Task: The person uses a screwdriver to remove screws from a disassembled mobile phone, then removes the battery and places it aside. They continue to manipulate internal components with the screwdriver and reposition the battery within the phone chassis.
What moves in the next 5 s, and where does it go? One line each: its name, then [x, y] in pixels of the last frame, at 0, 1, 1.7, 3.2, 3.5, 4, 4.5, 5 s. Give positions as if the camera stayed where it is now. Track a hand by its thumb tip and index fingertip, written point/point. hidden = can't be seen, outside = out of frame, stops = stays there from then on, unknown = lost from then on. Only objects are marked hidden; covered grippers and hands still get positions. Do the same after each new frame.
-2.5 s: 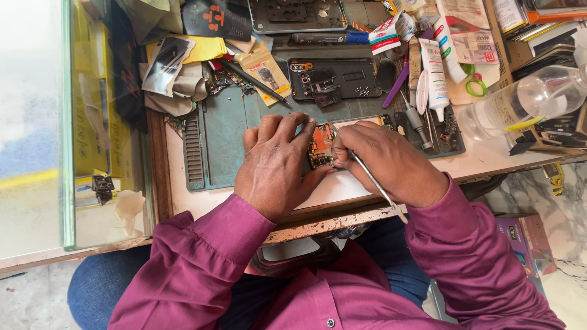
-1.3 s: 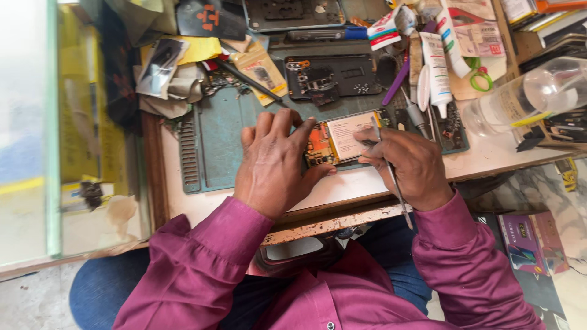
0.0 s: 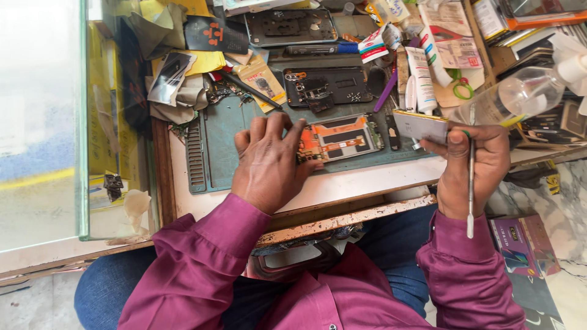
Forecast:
white phone battery with yellow edges: [421, 126] [349, 168] [262, 136] [244, 130] [245, 147] [252, 143] [258, 149] [262, 149]
thin metal pry tool (screwdriver): [471, 171] [415, 202] [375, 233] [362, 215] [363, 213] [374, 216] [390, 225] [367, 222]
left hand: [320, 169]/[301, 122] [331, 191]/[328, 153] [249, 136]/[242, 133] [235, 130]/[230, 118] [240, 132]/[231, 118] [249, 144]/[243, 120] [266, 154]/[252, 122] [272, 162]/[258, 136]
right hand: [459, 134]/[462, 133] [385, 164]/[385, 155] [342, 209]/[343, 201] [335, 194]/[340, 188] [336, 192]/[339, 185] [347, 192]/[341, 182] [368, 200]/[344, 186] [343, 206]/[342, 194]

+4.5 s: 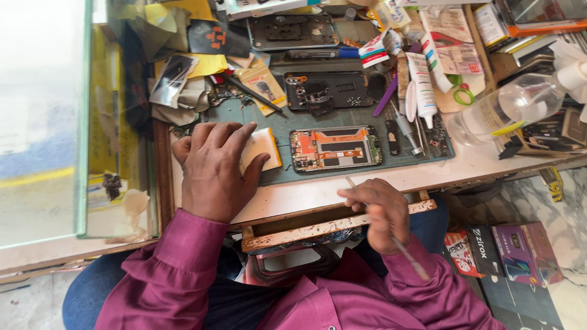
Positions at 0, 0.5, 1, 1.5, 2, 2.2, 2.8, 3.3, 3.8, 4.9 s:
thin metal pry tool (screwdriver): [388, 229] [365, 226] [402, 197] [426, 183] [419, 183] [420, 184] [423, 184] [421, 184] [421, 185] [428, 183]
left hand: [266, 156]/[252, 124] [271, 164]/[258, 139] [298, 193]/[292, 181] [363, 226]/[380, 184] [363, 233]/[369, 181] [361, 230]/[370, 181] [356, 227]/[368, 182] [355, 225]/[369, 182] [351, 225]/[367, 183] [359, 235]/[372, 185]
right hand: [367, 204]/[343, 190] [342, 210]/[341, 198] [385, 182]/[388, 161] [396, 162]/[398, 149] [389, 161]/[392, 149] [390, 161]/[392, 151] [391, 160]/[393, 150] [390, 160]/[393, 149] [390, 160]/[393, 150] [396, 156]/[398, 146]

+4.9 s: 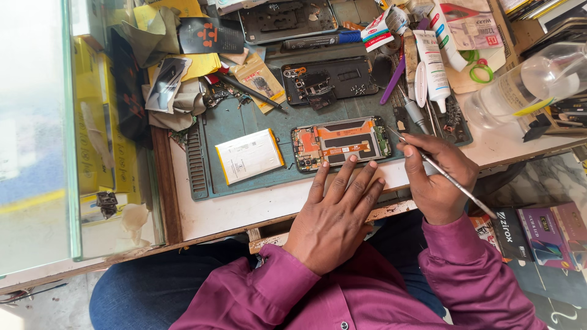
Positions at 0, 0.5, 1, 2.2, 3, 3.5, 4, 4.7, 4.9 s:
thin metal pry tool (screwdriver): [442, 172] [393, 177] [387, 178] [382, 182] [377, 183] stops
left hand: [371, 230]/[381, 177] [330, 207]/[316, 173] [332, 203]/[314, 162] [328, 197]/[303, 155] stops
right hand: [406, 145]/[408, 134] [355, 158]/[354, 149] [347, 164]/[346, 153] [342, 167]/[340, 155] [338, 169]/[338, 158] stops

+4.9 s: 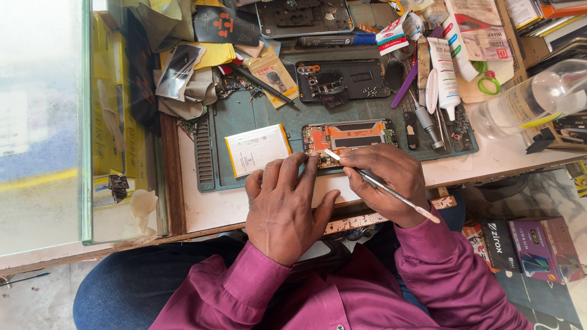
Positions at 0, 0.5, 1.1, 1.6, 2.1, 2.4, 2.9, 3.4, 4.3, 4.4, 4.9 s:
thin metal pry tool (screwdriver): [382, 185] [413, 168] [397, 182] [390, 183] [389, 187] [389, 188] [387, 187] [386, 190] stops
left hand: [334, 195]/[313, 153] [333, 195]/[315, 153] [309, 192]/[306, 148] [305, 199]/[306, 149] [304, 197]/[307, 152] [307, 194]/[307, 152] stops
right hand: [345, 169]/[344, 157] [375, 157]/[374, 145] [357, 180]/[353, 170] [352, 182]/[348, 171] [351, 183]/[346, 172] [351, 184]/[347, 172] stops

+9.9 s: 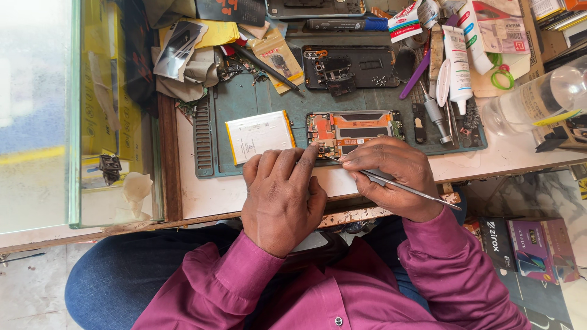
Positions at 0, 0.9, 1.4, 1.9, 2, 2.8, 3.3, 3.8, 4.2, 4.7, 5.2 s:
thin metal pry tool (screwdriver): [393, 182] [397, 180] [398, 180] [397, 181] [407, 180] [396, 143] [393, 145] [392, 146] [388, 144] [396, 143] [395, 144]
right hand: [353, 176]/[350, 164] [357, 174]/[352, 163] [356, 173]/[353, 163] [356, 171]/[354, 162] [363, 165]/[361, 156] [354, 130]/[353, 123] stops

